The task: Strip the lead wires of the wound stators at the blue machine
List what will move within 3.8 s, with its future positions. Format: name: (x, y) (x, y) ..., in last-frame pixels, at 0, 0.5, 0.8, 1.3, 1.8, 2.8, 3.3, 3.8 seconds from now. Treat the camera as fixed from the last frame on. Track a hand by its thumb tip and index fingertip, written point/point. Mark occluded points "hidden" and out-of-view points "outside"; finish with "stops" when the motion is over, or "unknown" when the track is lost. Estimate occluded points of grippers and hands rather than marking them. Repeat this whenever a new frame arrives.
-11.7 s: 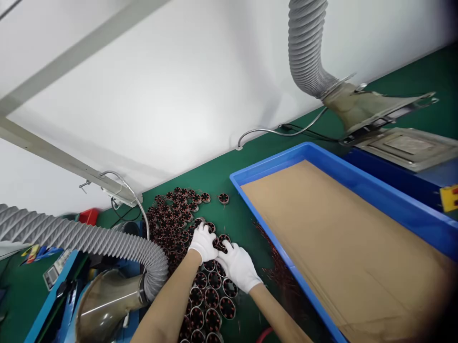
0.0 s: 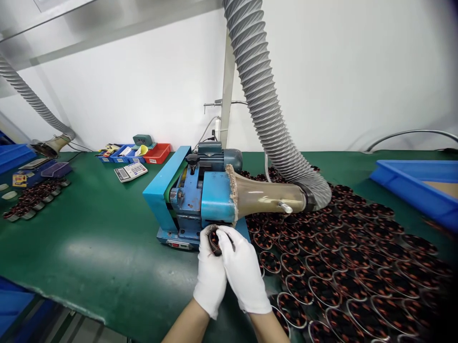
copper-wound stator: (218, 240) (221, 241) (223, 273) (226, 307) (226, 281) (218, 253) (208, 292) (224, 338)
left hand: (226, 249)/(217, 232) (229, 243)/(219, 228) (235, 281)/(220, 250) (238, 318)/(225, 270) (237, 290)/(221, 260) (230, 261)/(218, 242) (231, 310)/(211, 258) outside/(231, 293)
right hand: (222, 236)/(214, 233) (224, 232)/(216, 231) (223, 253)/(218, 256) (224, 266)/(220, 270) (234, 257)/(230, 252) (224, 244)/(215, 242) (242, 279)/(234, 267) (254, 280)/(250, 292)

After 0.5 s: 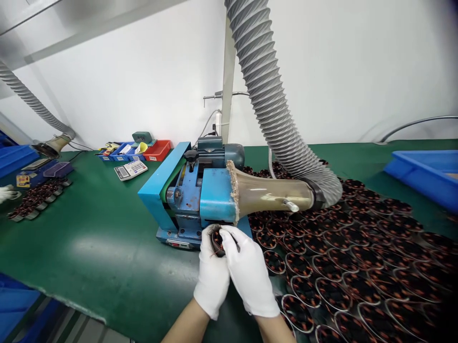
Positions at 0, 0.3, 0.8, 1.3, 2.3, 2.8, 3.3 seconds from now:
copper-wound stator: (220, 241) (222, 275) (224, 315) (225, 285) (217, 255) (204, 299) outside
left hand: (229, 242)/(220, 227) (236, 282)/(220, 250) (239, 322)/(224, 272) (238, 293)/(221, 260) (231, 261)/(219, 241) (231, 314)/(211, 259) outside/(231, 298)
right hand: (225, 231)/(216, 230) (223, 254)/(218, 256) (224, 269)/(220, 272) (234, 259)/(231, 252) (224, 244)/(215, 242) (242, 283)/(234, 269) (255, 286)/(251, 298)

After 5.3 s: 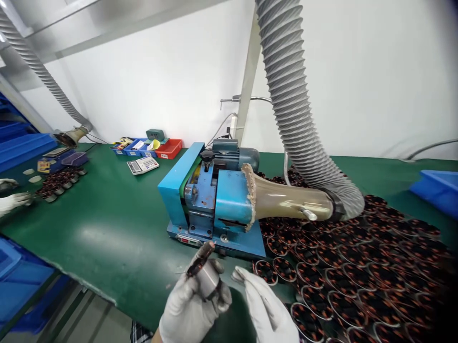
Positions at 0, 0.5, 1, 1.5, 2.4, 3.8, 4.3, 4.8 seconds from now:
copper-wound stator: (205, 277) (131, 229) (96, 206) (76, 193) stops
copper-wound stator: (281, 334) (281, 334) (283, 333) (268, 316) (248, 342) (234, 239) (231, 237) (241, 294)

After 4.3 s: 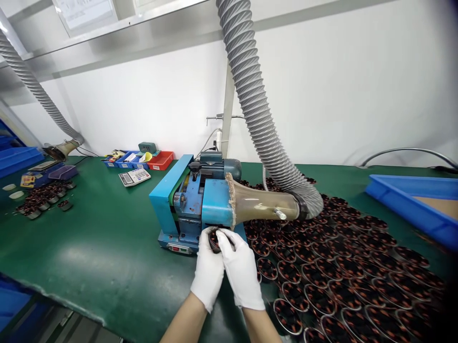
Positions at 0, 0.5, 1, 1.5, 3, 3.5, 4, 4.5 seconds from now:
copper-wound stator: (218, 240) (227, 295) (230, 297) (218, 255) (222, 307) (227, 312) (216, 245) (218, 239)
left hand: (228, 242)/(218, 229) (239, 312)/(227, 260) (240, 301)/(228, 268) (229, 254)/(217, 239) outside/(226, 279) (231, 316)/(221, 281) (225, 247)/(213, 233) (228, 239)/(216, 228)
right hand: (221, 231)/(215, 230) (229, 264)/(234, 282) (236, 248)/(233, 246) (220, 242)/(216, 237) (231, 285)/(232, 295) (242, 253)/(238, 250) (218, 237)/(215, 232) (222, 230)/(217, 230)

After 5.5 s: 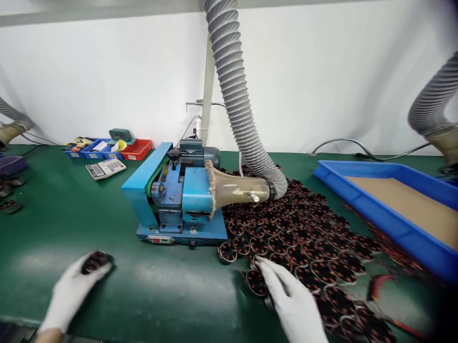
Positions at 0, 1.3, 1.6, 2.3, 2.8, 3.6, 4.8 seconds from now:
copper-wound stator: (256, 282) (208, 288) (204, 303) (203, 292) (195, 255) (200, 232) (194, 288)
right hand: (259, 269)/(253, 262) (197, 311)/(200, 293) (208, 294)/(213, 293) (203, 260)/(200, 258) (199, 245)/(197, 238) (204, 227)/(198, 225) (230, 263)/(227, 253)

